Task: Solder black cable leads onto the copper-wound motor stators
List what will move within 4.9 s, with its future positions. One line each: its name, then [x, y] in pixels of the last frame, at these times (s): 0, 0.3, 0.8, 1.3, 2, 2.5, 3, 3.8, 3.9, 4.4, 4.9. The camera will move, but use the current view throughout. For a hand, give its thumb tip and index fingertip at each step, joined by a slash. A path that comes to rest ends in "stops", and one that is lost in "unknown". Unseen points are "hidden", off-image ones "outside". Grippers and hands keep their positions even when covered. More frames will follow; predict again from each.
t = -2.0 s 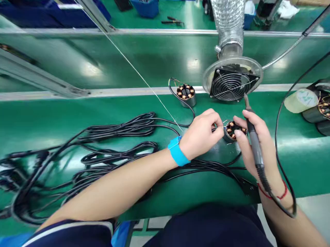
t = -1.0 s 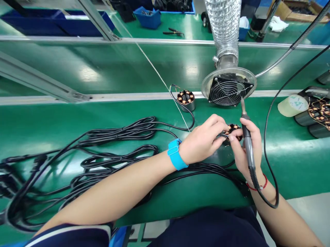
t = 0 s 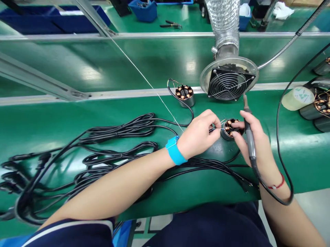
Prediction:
soldering iron: [250, 136] [250, 135] [274, 167] [267, 172] [265, 166] [253, 145] [243, 132] [251, 134] [251, 134] [248, 139] [258, 132]
copper-wound motor stator: [231, 129] [232, 130] [233, 129] [233, 129] [233, 129] [232, 129] [228, 130] [234, 136] [234, 136] [231, 137] [212, 120]
bundled black power cable: [125, 128] [125, 128] [127, 127] [133, 127] [134, 126] [128, 126] [119, 128] [135, 124] [134, 124] [137, 121] [112, 128]
left hand: [214, 129]/[218, 132] [215, 130]/[218, 133] [215, 132]/[219, 135] [215, 131]/[219, 135] [215, 130]/[219, 134] [215, 130]/[219, 134] [218, 127]/[214, 128] [224, 132]/[218, 133] [225, 133]/[218, 134] [232, 135]/[227, 141] [195, 105]/[195, 111]
right hand: [233, 133]/[238, 113] [233, 132]/[238, 112] [251, 155]/[258, 146] [248, 161]/[251, 156] [244, 153]/[249, 144] [235, 139]/[239, 118] [231, 128]/[228, 111] [242, 131]/[238, 113] [240, 132]/[237, 113] [232, 132]/[231, 119] [244, 127]/[247, 112]

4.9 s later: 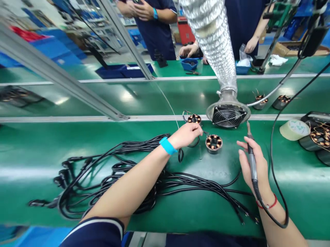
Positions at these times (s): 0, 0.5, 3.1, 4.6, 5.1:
soldering iron: [252, 158] [256, 166] [250, 163] [267, 146] hidden
copper-wound motor stator: [213, 143] [202, 132] [142, 85] stops
copper-wound motor stator: [194, 121] [197, 118] [136, 78] stops
bundled black power cable: [142, 145] [137, 143] [103, 72] stops
left hand: [201, 130]/[200, 135] [202, 128]/[196, 121] [191, 149]/[191, 144] [205, 108]/[209, 102] [204, 106]/[206, 95]
right hand: [240, 152]/[242, 139] [242, 156]/[245, 142] [239, 156]/[238, 144] [252, 146]/[261, 136] unknown

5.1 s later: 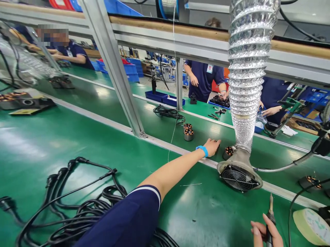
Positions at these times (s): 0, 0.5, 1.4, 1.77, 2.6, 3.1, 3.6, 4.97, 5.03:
copper-wound motor stator: hidden [215, 145] [252, 217] [270, 232] [236, 243] [235, 246] [235, 245] [244, 242] [244, 242]
copper-wound motor stator: [229, 152] [226, 151] [276, 237] outside stops
bundled black power cable: hidden hidden hidden hidden [121, 196] [121, 196] [121, 196] [129, 213] [129, 213]
left hand: [215, 151]/[220, 142] [226, 156]/[222, 149] outside/[268, 227] [216, 197]/[217, 184] [220, 190]/[217, 199] [239, 223]/[231, 230] [235, 243]/[223, 246] [97, 237]/[123, 209] [97, 237]/[119, 212]

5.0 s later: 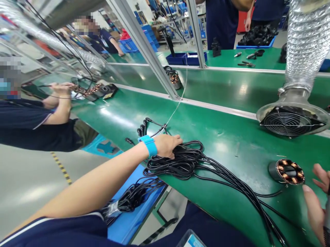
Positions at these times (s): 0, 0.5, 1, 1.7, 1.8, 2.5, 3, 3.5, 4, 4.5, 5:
bundled black power cable: [186, 148] [183, 139] [201, 124] [201, 132] [201, 131] [201, 129] [200, 135] [205, 141] [210, 135] [215, 136] [221, 138]
left hand: [173, 155]/[180, 146] [169, 142]/[174, 140] [209, 147]/[219, 143] [224, 167]/[230, 170] [222, 164]/[229, 166] [237, 172]/[236, 177] [219, 158]/[216, 162] [252, 185]/[232, 177] [258, 172]/[248, 173] [255, 165]/[245, 166] [255, 176]/[240, 181]

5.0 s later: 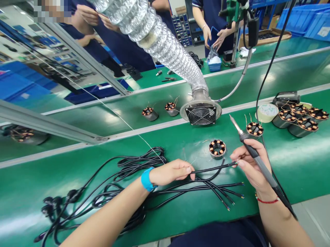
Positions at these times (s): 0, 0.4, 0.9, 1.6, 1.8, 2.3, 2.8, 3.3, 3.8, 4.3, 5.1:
soldering iron: [256, 156] [253, 156] [249, 160] [231, 163] [240, 155] [236, 164] [232, 164] [232, 163] [230, 162] [221, 150] [218, 150]
bundled black power cable: [142, 161] [141, 162] [140, 161] [127, 166] [134, 164] [137, 159] [139, 158] [139, 158] [139, 158] [136, 161] [132, 163]
left hand: [195, 170]/[192, 182] [200, 158]/[203, 165] [223, 162]/[219, 173] [202, 159]/[200, 161] [198, 148]/[198, 149] [200, 146]/[199, 149] [200, 146]/[199, 149] [200, 146]/[199, 148] [200, 145]/[199, 148] [201, 145]/[200, 148] [200, 146]/[201, 150]
right hand: [238, 161]/[245, 144] [234, 158]/[240, 141] [230, 162]/[235, 146] [216, 160]/[219, 146] [225, 149]/[225, 135] [226, 160]/[224, 156] [222, 161]/[221, 155] [223, 160]/[222, 156] [222, 159]/[222, 151] [210, 151]/[209, 135] [207, 149]/[210, 134]

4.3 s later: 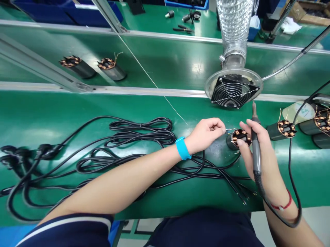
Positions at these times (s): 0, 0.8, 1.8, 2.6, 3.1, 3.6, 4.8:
soldering iron: [256, 145] [252, 144] [269, 156] [270, 183] [269, 182] [269, 164] [254, 153]
left hand: [225, 131]/[223, 134] [229, 133]/[228, 138] [221, 136]/[223, 139] [221, 136]/[222, 140] [221, 137]/[222, 140] [222, 136]/[223, 140] [229, 140]/[234, 144]
right hand: [238, 142]/[244, 123] [235, 138]/[247, 123] [250, 145]/[259, 126] [253, 170]/[254, 166] [252, 171]/[253, 166] [251, 156]/[267, 135] [236, 148]/[250, 130]

